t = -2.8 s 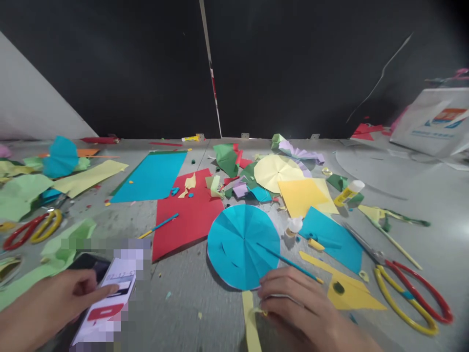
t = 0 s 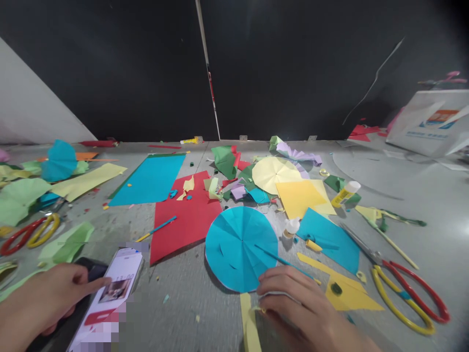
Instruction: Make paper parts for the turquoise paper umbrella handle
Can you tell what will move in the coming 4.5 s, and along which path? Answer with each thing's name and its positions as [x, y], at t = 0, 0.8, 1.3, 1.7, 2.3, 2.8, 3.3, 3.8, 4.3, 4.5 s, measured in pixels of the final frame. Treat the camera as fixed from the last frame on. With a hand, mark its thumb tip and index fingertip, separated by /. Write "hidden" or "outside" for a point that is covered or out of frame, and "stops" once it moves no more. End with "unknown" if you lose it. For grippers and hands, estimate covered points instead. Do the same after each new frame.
pale yellow paper strip: [248, 319] [249, 318] [250, 321] [259, 323] [261, 334] [267, 330] [268, 328] [264, 331] stops
right hand: [268, 309]/[259, 312] [267, 310]/[260, 312] [270, 299]/[262, 304] [272, 292]/[266, 299] [267, 304]/[257, 306] [269, 308]/[258, 308] [269, 307]/[256, 306] [269, 304]/[259, 306] [266, 304]/[255, 305] [268, 304]/[259, 307]

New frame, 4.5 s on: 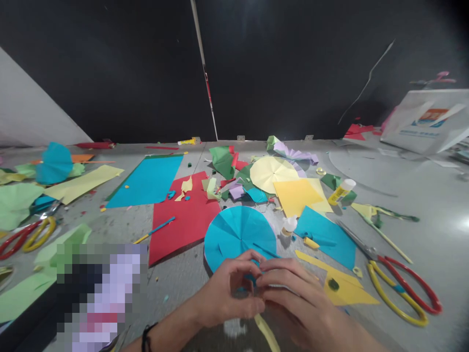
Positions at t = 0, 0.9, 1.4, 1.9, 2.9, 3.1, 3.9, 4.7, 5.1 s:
pale yellow paper strip: [262, 324] [261, 319] [260, 317] [260, 321] [259, 324] [260, 318] [258, 324] [257, 325] [258, 337]
left hand: [268, 317]/[265, 292] [265, 310]/[258, 289] [262, 305]/[260, 290] [266, 308]/[261, 295] [263, 316]/[266, 297] [262, 310]/[264, 297] [267, 313]/[263, 303] [269, 317]/[262, 303] [265, 335]/[263, 308]
right hand: [267, 301]/[258, 304] [268, 299]/[255, 298] [267, 296]/[256, 294] [265, 299]/[254, 297] [265, 305]/[254, 303] [266, 301]/[256, 301] [264, 303]/[256, 304] [264, 306]/[259, 311] [259, 320]/[249, 322]

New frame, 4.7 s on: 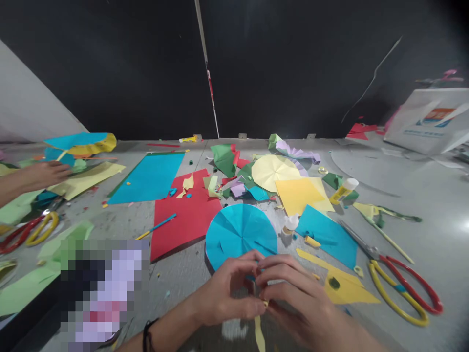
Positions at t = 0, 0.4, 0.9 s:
pale yellow paper strip: [259, 322] [259, 333] [259, 321]
left hand: [270, 314]/[263, 300] [267, 332]/[265, 305] [264, 315]/[264, 298]
right hand: [265, 303]/[261, 308] [261, 317]/[250, 318] [265, 304]/[258, 308]

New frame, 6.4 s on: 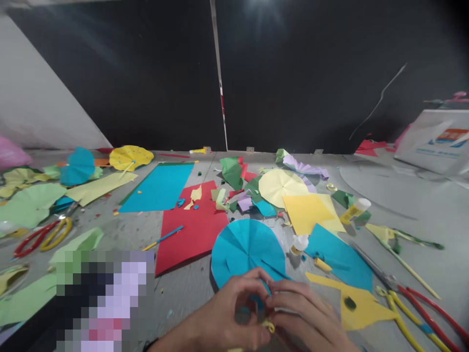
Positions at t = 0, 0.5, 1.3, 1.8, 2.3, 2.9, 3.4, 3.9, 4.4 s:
pale yellow paper strip: [268, 327] [267, 326] [263, 334] [254, 332] [257, 330] [260, 323] [262, 327] [259, 325] [255, 327]
left hand: outside/[274, 317] [280, 349]/[272, 320] outside/[275, 324] outside/[276, 323] unknown
right hand: [281, 327]/[269, 322] [282, 326]/[272, 324] [273, 333]/[260, 335] [270, 339]/[261, 339] [272, 337]/[261, 335] [276, 328]/[268, 328] [276, 330]/[265, 327] [275, 330]/[264, 326] [272, 336]/[262, 333]

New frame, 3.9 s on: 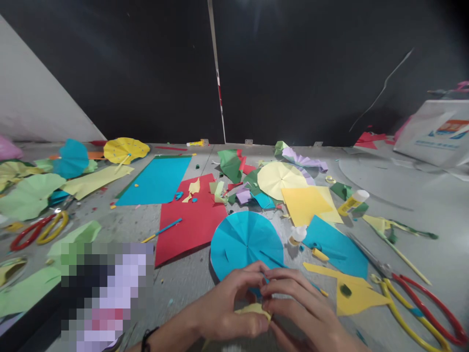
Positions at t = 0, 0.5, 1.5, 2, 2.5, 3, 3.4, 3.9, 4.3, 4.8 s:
pale yellow paper strip: [257, 310] [253, 312] [265, 329] [266, 324] [267, 325] [265, 335] [262, 341] [262, 346] [267, 324] [267, 322]
left hand: [276, 336]/[274, 312] [271, 347]/[277, 309] outside/[276, 311] [274, 343]/[270, 316] [276, 347]/[271, 319] outside/[274, 318] outside/[289, 322] outside/[291, 326] [274, 346]/[271, 314] outside/[282, 327]
right hand: [272, 315]/[262, 311] [270, 320]/[260, 318] [268, 330]/[257, 333] [268, 324]/[261, 324] [269, 323]/[263, 326] [264, 335]/[254, 337] [262, 343]/[249, 343] [260, 349]/[245, 347] [269, 320]/[263, 325] [263, 344]/[253, 340]

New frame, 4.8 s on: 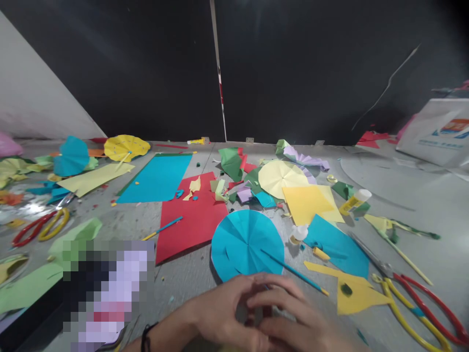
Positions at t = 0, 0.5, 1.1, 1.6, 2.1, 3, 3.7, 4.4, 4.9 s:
pale yellow paper strip: [268, 320] [268, 319] [265, 336] [266, 316] [266, 326] [262, 299] [267, 308] [264, 305] [273, 303]
left hand: outside/[283, 325] [278, 336]/[271, 310] outside/[278, 326] [278, 337]/[278, 309] [278, 348]/[261, 320] [270, 311]/[264, 290] [261, 315]/[259, 293] [254, 307]/[254, 287] [259, 325]/[264, 301]
right hand: [264, 342]/[254, 338] [272, 313]/[265, 315] [264, 334]/[252, 336] [272, 314]/[261, 314] [270, 322]/[258, 330] [278, 308]/[264, 272] [275, 316]/[269, 299] [274, 313]/[277, 311] [284, 300]/[277, 293]

